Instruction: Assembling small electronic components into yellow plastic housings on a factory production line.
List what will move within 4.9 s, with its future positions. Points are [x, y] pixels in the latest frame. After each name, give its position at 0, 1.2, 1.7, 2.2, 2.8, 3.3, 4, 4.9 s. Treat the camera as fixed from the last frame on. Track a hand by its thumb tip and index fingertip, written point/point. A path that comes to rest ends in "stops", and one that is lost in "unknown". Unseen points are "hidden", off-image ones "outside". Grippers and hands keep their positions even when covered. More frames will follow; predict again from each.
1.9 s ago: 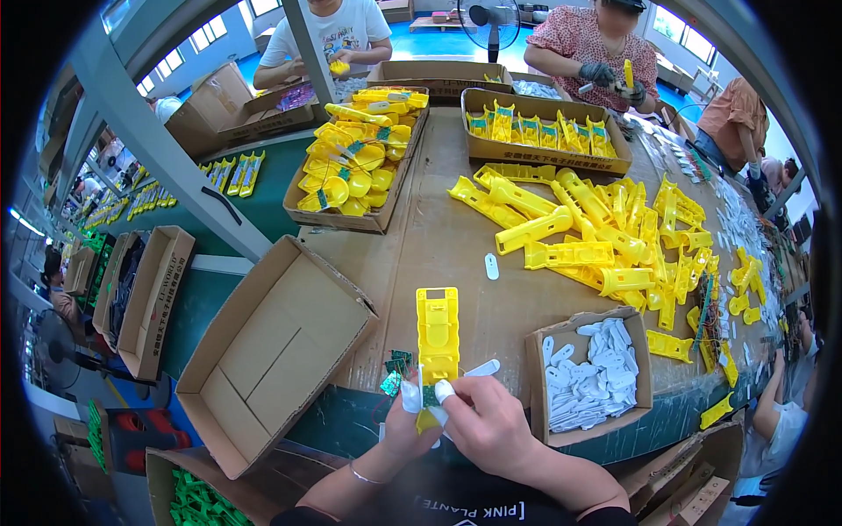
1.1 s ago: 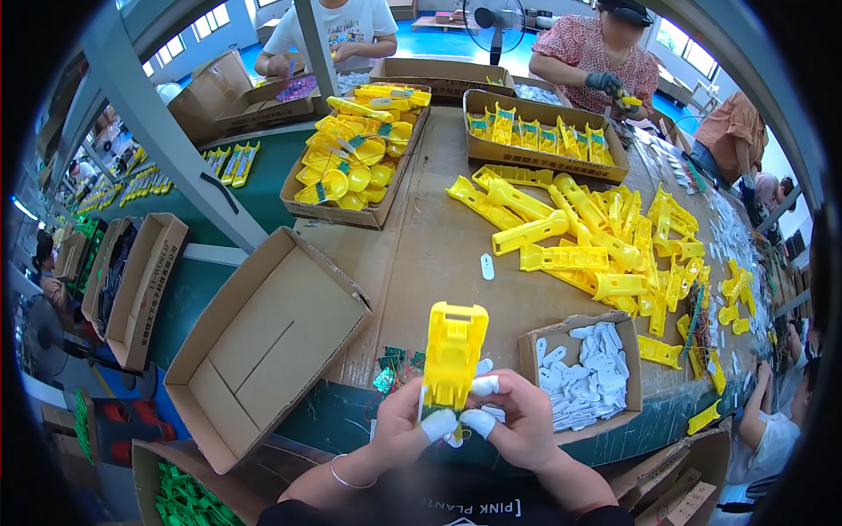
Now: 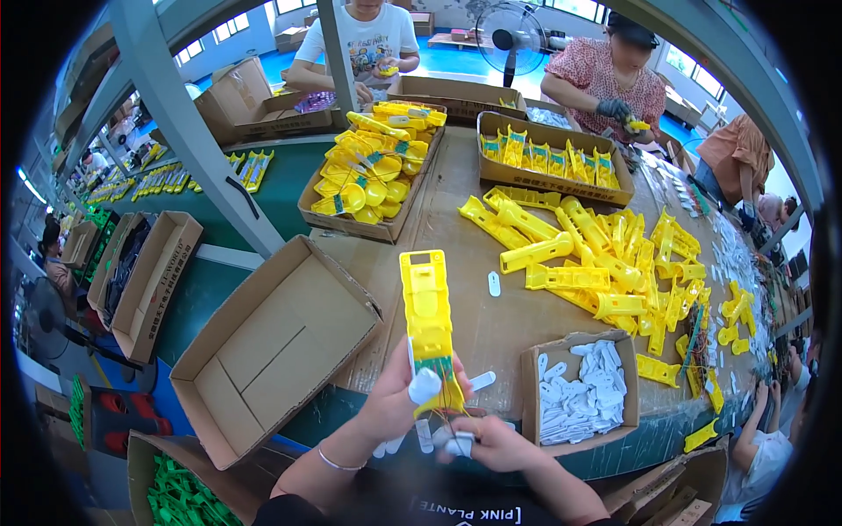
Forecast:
yellow plastic housing: [429, 335] [430, 331] [446, 360] [452, 367] [464, 378] [456, 395] [315, 299] [318, 297]
yellow plastic housing: [567, 277] [567, 277] [567, 277] [567, 277] [567, 277] [567, 277] [545, 268] [457, 335]
green circuit board with wires: [433, 368] [421, 374] [446, 403] hidden hidden hidden [319, 310] [323, 306]
left hand: [434, 376]/[441, 334] [432, 379]/[428, 335] [462, 415]/[463, 371] [459, 418]/[454, 379] [450, 429]/[458, 376] [447, 446]/[454, 395] [329, 310]/[304, 288] [456, 397]/[435, 329]
right hand: [455, 448]/[446, 428] [527, 388]/[520, 373] [486, 412]/[509, 396] [474, 420]/[493, 403] [518, 370]/[510, 333] [487, 394]/[483, 350] [559, 298]/[552, 274] [552, 382]/[555, 370]

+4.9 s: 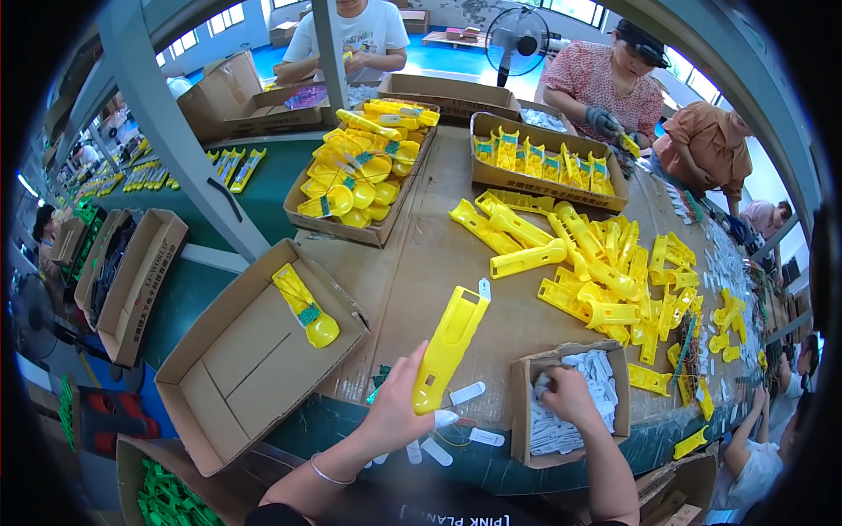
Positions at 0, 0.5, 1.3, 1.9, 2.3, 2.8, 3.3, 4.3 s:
yellow plastic housing: [449, 348] [446, 356] [446, 387] [368, 364] [396, 375] [429, 372] [434, 370] [427, 375]
green circuit board with wires: hidden hidden hidden [418, 400] [452, 409] [430, 410] [424, 409] [415, 412]
small white plastic tab: [542, 384] [577, 363] [458, 415] [379, 383] [409, 400] [411, 390] [409, 395] [404, 394]
left hand: [446, 409]/[425, 340] [450, 412]/[435, 356] [460, 444]/[437, 375] [382, 400]/[381, 369] [416, 420]/[424, 382] [398, 393]/[431, 379] [394, 394]/[431, 378] [394, 398]/[427, 376]
right hand: [543, 392]/[546, 380] [562, 388]/[560, 374] [458, 421]/[468, 409] [431, 408]/[428, 398] [459, 412]/[467, 398] [443, 416]/[450, 402] [435, 410]/[446, 402] [432, 428]/[432, 413]

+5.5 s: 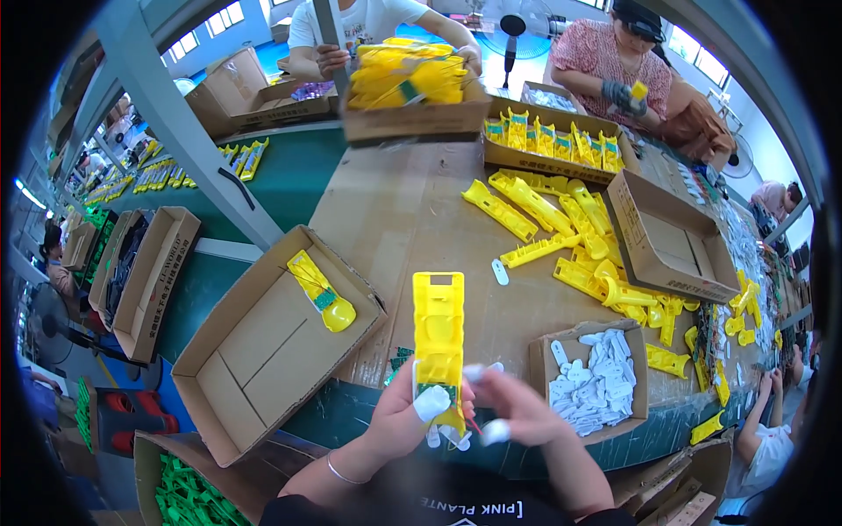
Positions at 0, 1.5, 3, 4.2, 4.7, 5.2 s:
yellow plastic housing: [438, 348] [481, 386] [288, 330] stops
yellow plastic housing: [539, 250] [539, 250] [484, 303] [470, 378] [463, 356] [461, 356]
green circuit board with wires: [438, 393] hidden hidden [293, 340] stops
small white plastic tab: [416, 379] [456, 411] hidden hidden hidden hidden
small white plastic tab: hidden hidden hidden hidden [547, 338] [527, 381]
left hand: [442, 397]/[452, 361] [477, 433]/[480, 373] [430, 381]/[386, 318] [478, 426]/[464, 360] [475, 435]/[440, 350] [448, 430]/[435, 351]
right hand: [471, 437]/[461, 383] [520, 353]/[522, 311] [485, 318]/[488, 292] [501, 348]/[518, 336] [543, 353]/[560, 325] [527, 383]/[533, 373]

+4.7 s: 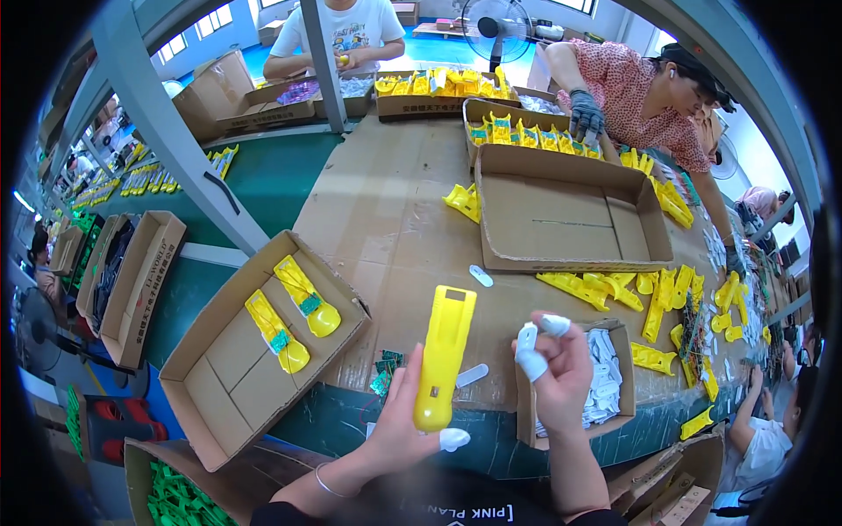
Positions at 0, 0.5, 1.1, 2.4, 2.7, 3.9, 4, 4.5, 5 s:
yellow plastic housing: hidden hidden hidden hidden hidden [636, 280] [624, 302] [483, 266] [492, 342]
small white plastic tab: [528, 338] [510, 381] hidden hidden hidden hidden hidden hidden [526, 381]
left hand: [461, 436]/[422, 352] [433, 432]/[417, 353] [416, 437]/[420, 360] unknown
right hand: [524, 353]/[540, 325] [510, 383]/[515, 373] [477, 484]/[463, 471] [524, 455]/[530, 452] [554, 430]/[564, 419] [655, 320]/[654, 304] [654, 331]/[652, 313] [630, 328]/[635, 323] [528, 384]/[530, 371]

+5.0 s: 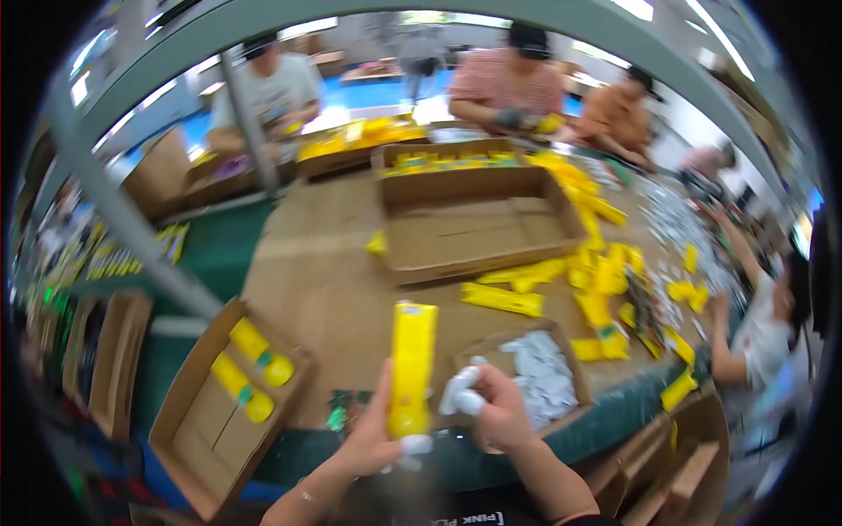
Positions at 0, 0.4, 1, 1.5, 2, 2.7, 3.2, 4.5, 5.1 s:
yellow plastic housing: [412, 368] [384, 392] [378, 408] [369, 405] [368, 411] [374, 434] [361, 447] [369, 464] [321, 420]
small white plastic tab: [451, 396] [420, 417] [400, 426] [396, 435] [382, 439] hidden hidden hidden [329, 451]
left hand: [423, 440]/[389, 363] [382, 463]/[368, 391] [396, 457]/[365, 406] [389, 451]/[358, 409] [396, 457]/[352, 408] [372, 471]/[351, 425] [358, 483]/[343, 434] [361, 501]/[354, 449] [334, 462]/[314, 421]
right hand: [454, 398]/[453, 387] [425, 415]/[424, 403] [404, 426]/[403, 406] [398, 438]/[400, 428] [386, 441]/[392, 429] [428, 394]/[422, 396] [407, 433]/[406, 423] [414, 474]/[417, 480] [419, 452]/[423, 443]

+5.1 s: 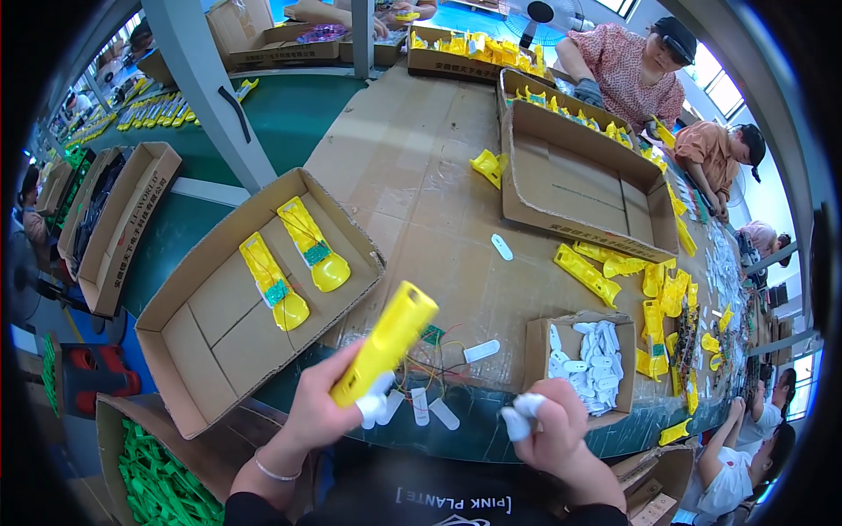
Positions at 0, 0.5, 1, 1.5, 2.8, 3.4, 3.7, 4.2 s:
yellow plastic housing: [384, 345] [395, 341] [421, 306] [430, 296] [462, 310] [471, 345] [454, 310] [451, 306]
green circuit board with wires: [432, 335] [439, 329] [487, 352] [471, 359] [464, 359] [465, 367] [465, 372] [450, 361]
small white plastic tab: [382, 385] [395, 359] [416, 343] [410, 320] [440, 341] [429, 382] [427, 348] [418, 346]
left hand: [384, 400]/[373, 343] [390, 371]/[396, 349] [416, 352]/[434, 306] [402, 325]/[440, 305] [446, 354]/[462, 330] [457, 393]/[459, 355] [453, 384]/[462, 330] [442, 369]/[443, 324]
right hand: [496, 416]/[512, 410] [446, 337]/[448, 321] [497, 352]/[497, 335] [467, 363]/[478, 343] [463, 377]/[465, 361] [469, 394]/[479, 360] [462, 413]/[443, 376] [534, 347]/[545, 342]

